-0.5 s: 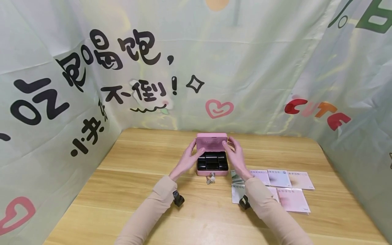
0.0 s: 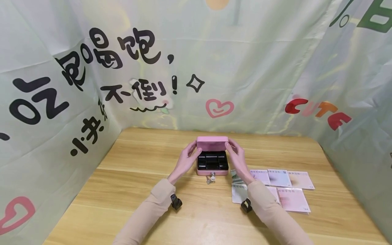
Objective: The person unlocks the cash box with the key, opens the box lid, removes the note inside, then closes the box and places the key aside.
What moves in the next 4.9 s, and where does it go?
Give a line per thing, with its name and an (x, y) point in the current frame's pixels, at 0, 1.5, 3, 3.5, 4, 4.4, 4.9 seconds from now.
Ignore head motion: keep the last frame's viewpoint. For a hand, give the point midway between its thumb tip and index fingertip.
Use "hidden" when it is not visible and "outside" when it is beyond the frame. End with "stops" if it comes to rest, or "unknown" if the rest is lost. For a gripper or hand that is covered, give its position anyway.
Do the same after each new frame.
pink cash box: (212, 158) (212, 162) (204, 160) stops
left hand: (202, 145) (201, 163) (198, 159) stops
right hand: (231, 141) (231, 162) (216, 176) (214, 177) stops

